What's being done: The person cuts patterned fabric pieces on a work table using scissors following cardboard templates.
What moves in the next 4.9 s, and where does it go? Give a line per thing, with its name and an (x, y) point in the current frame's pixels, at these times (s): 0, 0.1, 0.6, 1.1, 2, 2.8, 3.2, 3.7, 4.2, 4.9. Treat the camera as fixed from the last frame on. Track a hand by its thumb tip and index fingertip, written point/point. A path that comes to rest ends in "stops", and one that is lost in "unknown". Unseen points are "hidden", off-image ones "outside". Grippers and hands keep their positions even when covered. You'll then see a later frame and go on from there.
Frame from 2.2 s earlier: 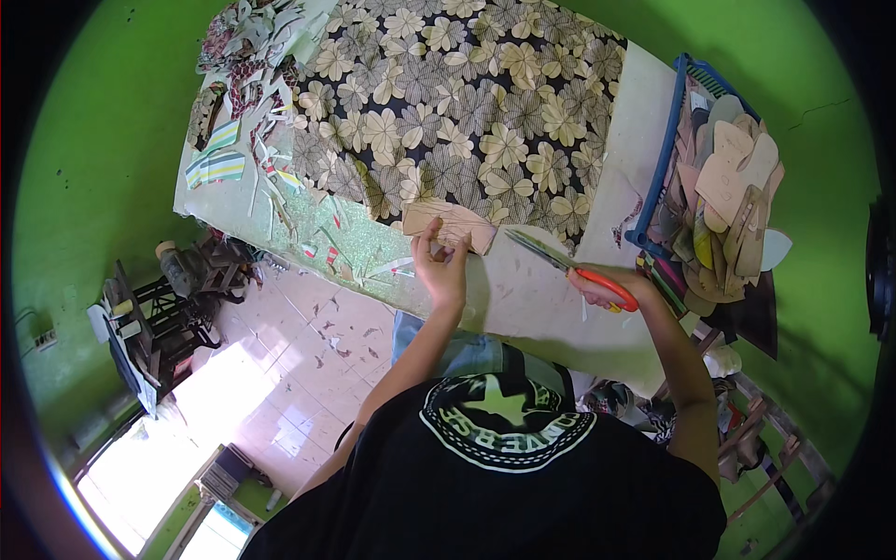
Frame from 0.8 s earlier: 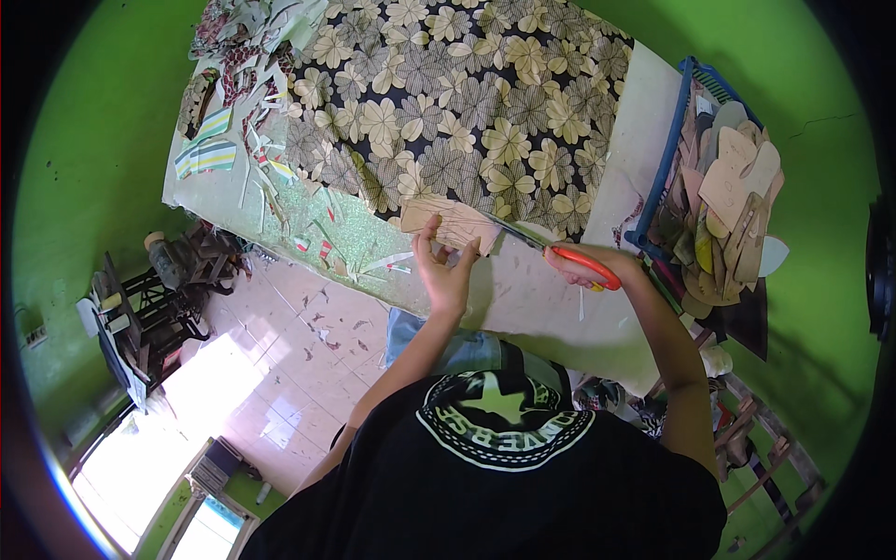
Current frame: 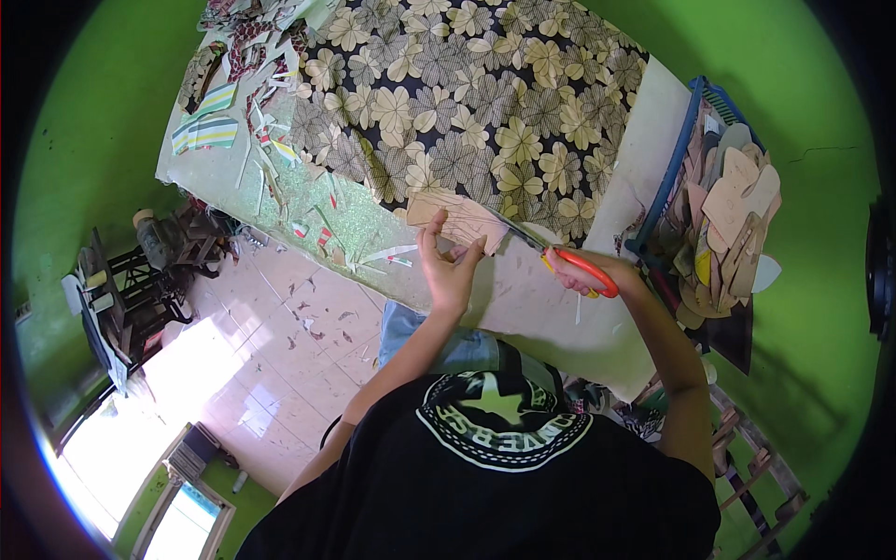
orange and yellow handled scissors: (550, 251) (551, 251) (550, 250) (548, 254) (555, 258) (550, 254) (547, 250) (543, 245) (541, 239) (541, 234)
right hand: (546, 251)/(562, 274) (548, 250)/(562, 273) (548, 251)/(561, 273) (547, 256)/(559, 279) (553, 258)/(564, 281) (550, 254)/(568, 284) (551, 249)/(559, 278) (547, 245)/(556, 275) (545, 237)/(556, 265) (545, 232)/(558, 257)

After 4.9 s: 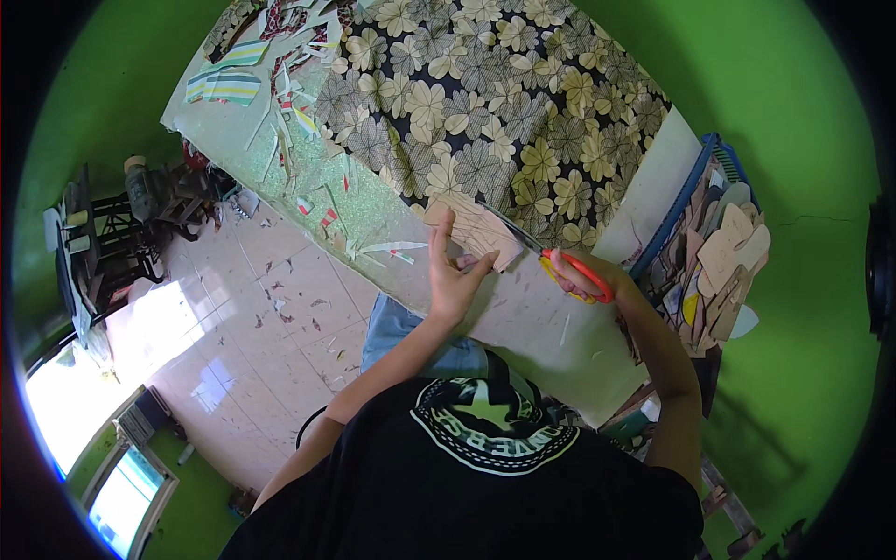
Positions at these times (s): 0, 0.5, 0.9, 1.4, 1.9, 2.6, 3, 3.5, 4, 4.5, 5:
orange and yellow handled scissors: (545, 253) (544, 250) (542, 244) (542, 238) (547, 233) (540, 227) (535, 222) (530, 218) (521, 214) (518, 210) (525, 185)
left hand: (488, 257)/(450, 213) (494, 258)/(453, 213) (489, 258)/(448, 213) (491, 260)/(449, 215) (492, 262)/(451, 214) (494, 265)/(455, 217) (494, 268)/(454, 216) (492, 268)/(453, 215) (495, 273)/(460, 219) (495, 268)/(458, 215) (491, 279)/(464, 219)
right hand: (550, 253)/(556, 278) (549, 247)/(557, 275) (548, 242)/(556, 268) (546, 241)/(558, 261) (552, 236)/(564, 257) (543, 228)/(564, 250) (541, 223)/(560, 245) (536, 219)/(554, 242) (528, 214)/(542, 235) (524, 207)/(545, 235) (524, 184)/(547, 199)

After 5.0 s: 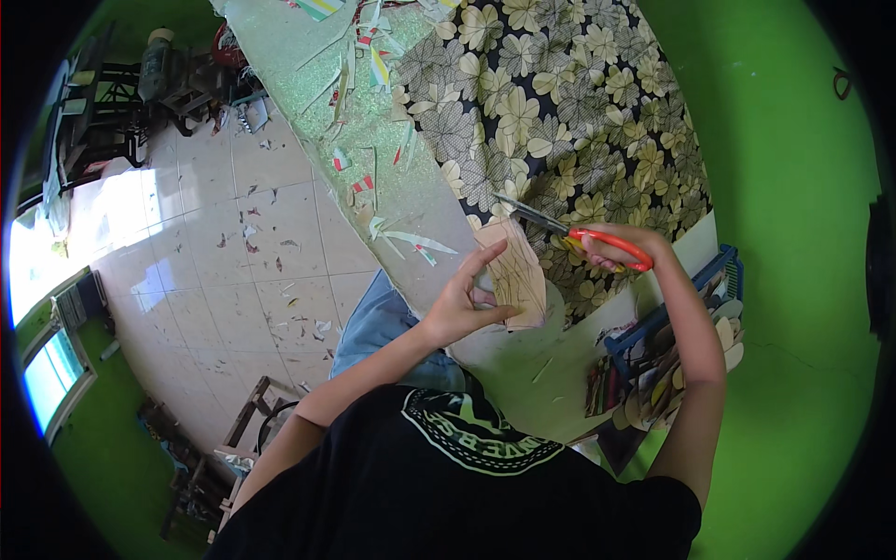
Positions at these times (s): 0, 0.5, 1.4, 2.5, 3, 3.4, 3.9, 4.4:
orange and yellow handled scissors: (573, 234) (573, 220) (582, 226) (578, 229) (583, 224) (586, 217) (576, 214) (574, 214)
curved tan cardboard template: (515, 273) (517, 274) (517, 276) (519, 278) (519, 283) (518, 287) stops
left hand: (510, 312)/(505, 243) (511, 317)/(507, 246) (511, 318)/(506, 246) (508, 322)/(512, 249) (506, 324)/(515, 254) (501, 327)/(516, 257) stops
right hand: (577, 236)/(583, 253) (578, 223)/(596, 244) (588, 219)/(598, 254) (586, 221)/(592, 259) (592, 216)/(606, 252) (594, 207)/(613, 242) (585, 206)/(605, 239) (580, 208)/(603, 236)

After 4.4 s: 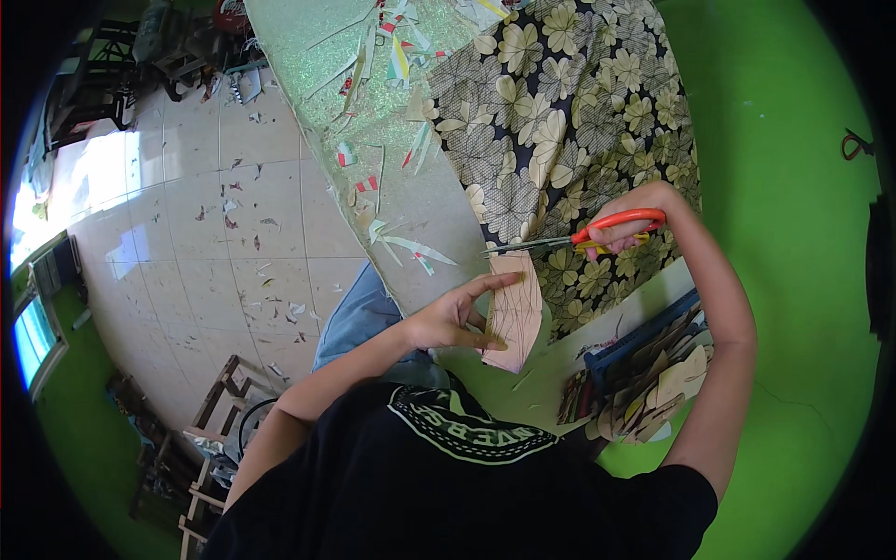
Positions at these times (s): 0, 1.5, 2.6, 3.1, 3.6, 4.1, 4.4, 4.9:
orange and yellow handled scissors: (577, 238) (588, 242) (575, 244) (569, 242) (558, 244) (554, 245) (547, 246) (542, 247)
curved tan cardboard template: (514, 309) (512, 312) (509, 313) (507, 314) (503, 316) (497, 318) stops
left hand: (491, 346)/(515, 279) (484, 345)/(513, 278) (480, 349)/(512, 283) (480, 350)/(513, 284) (474, 349)/(509, 284) stops
right hand: (587, 236)/(600, 261) (599, 244)/(614, 267) (585, 241)/(596, 269) (576, 244)/(596, 265) (565, 243)/(586, 265) (562, 243)/(582, 269) (554, 246)/(575, 269) (546, 246)/(570, 270)

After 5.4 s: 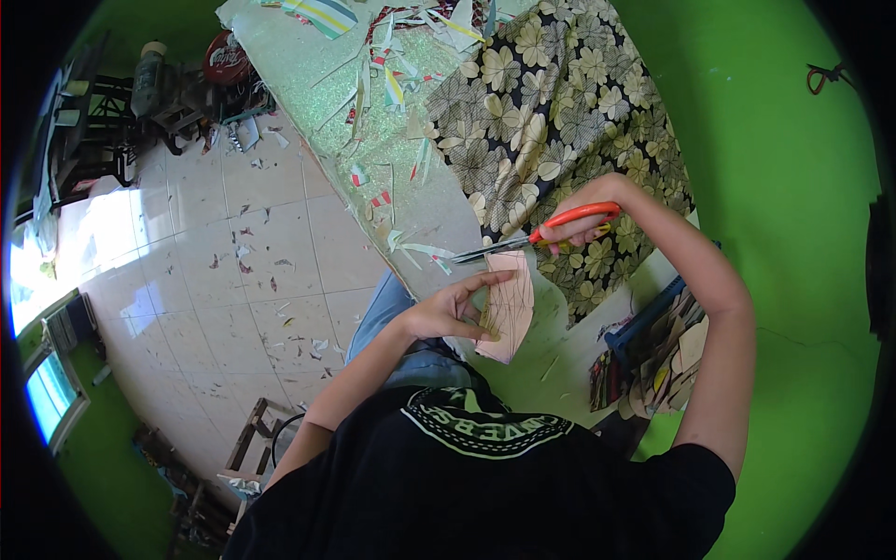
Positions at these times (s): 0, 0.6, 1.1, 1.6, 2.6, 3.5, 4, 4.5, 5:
orange and yellow handled scissors: (535, 238) (555, 218) (549, 213) (524, 173) outside (454, 24) (530, 264) (555, 223) (577, 235)
curved tan cardboard template: (507, 305) (499, 270) (506, 241) (491, 187) hidden (492, 179) stops
large black and cream floral fabric sheet: (557, 141) (557, 141) (557, 141) (557, 141) (557, 141) (557, 141) (557, 141) (584, 148) (581, 144)
small cut floral fabric piece: hidden hidden (479, 254) (422, 164) outside outside stops
left hand: (486, 339)/(510, 278) (484, 305)/(488, 240) (487, 269)/(485, 203) (426, 197)/(423, 120) outside (396, 33)/(401, 17) (453, 178)/(484, 144) (431, 145)/(461, 129) (399, 137)/(429, 113)
right hand: (537, 236)/(568, 254) (539, 255)/(544, 245) (522, 240)/(534, 228) (512, 191)/(534, 176) outside (427, 23)/(436, 36) (501, 248)/(503, 261) (543, 228)/(572, 233) (563, 244)/(588, 246)

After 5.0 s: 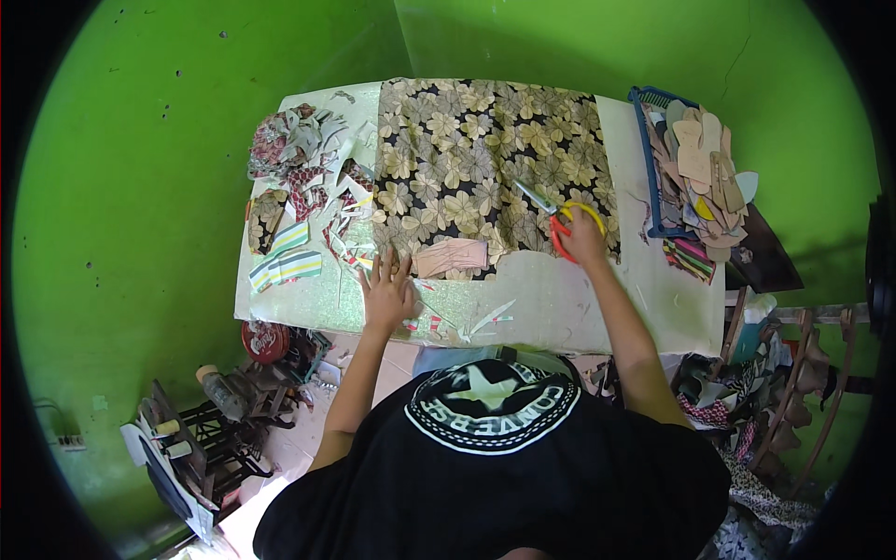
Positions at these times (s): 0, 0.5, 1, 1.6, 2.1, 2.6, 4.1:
orange and yellow handled scissors: (556, 213) (512, 247) (518, 250) (521, 249) (539, 272) (510, 260) (479, 236)
left hand: (408, 285)/(406, 257) (451, 276)/(447, 235) (456, 278)/(465, 236) (454, 283)/(464, 248) (458, 283)/(461, 249) (445, 289)/(442, 282) (462, 309)/(441, 283)
right hand: (555, 227)/(568, 209) (508, 260)/(525, 250) (512, 266)/(529, 259) (514, 266)/(528, 257) (531, 288)/(540, 284) (502, 279)/(520, 260) (483, 263)/(495, 243)

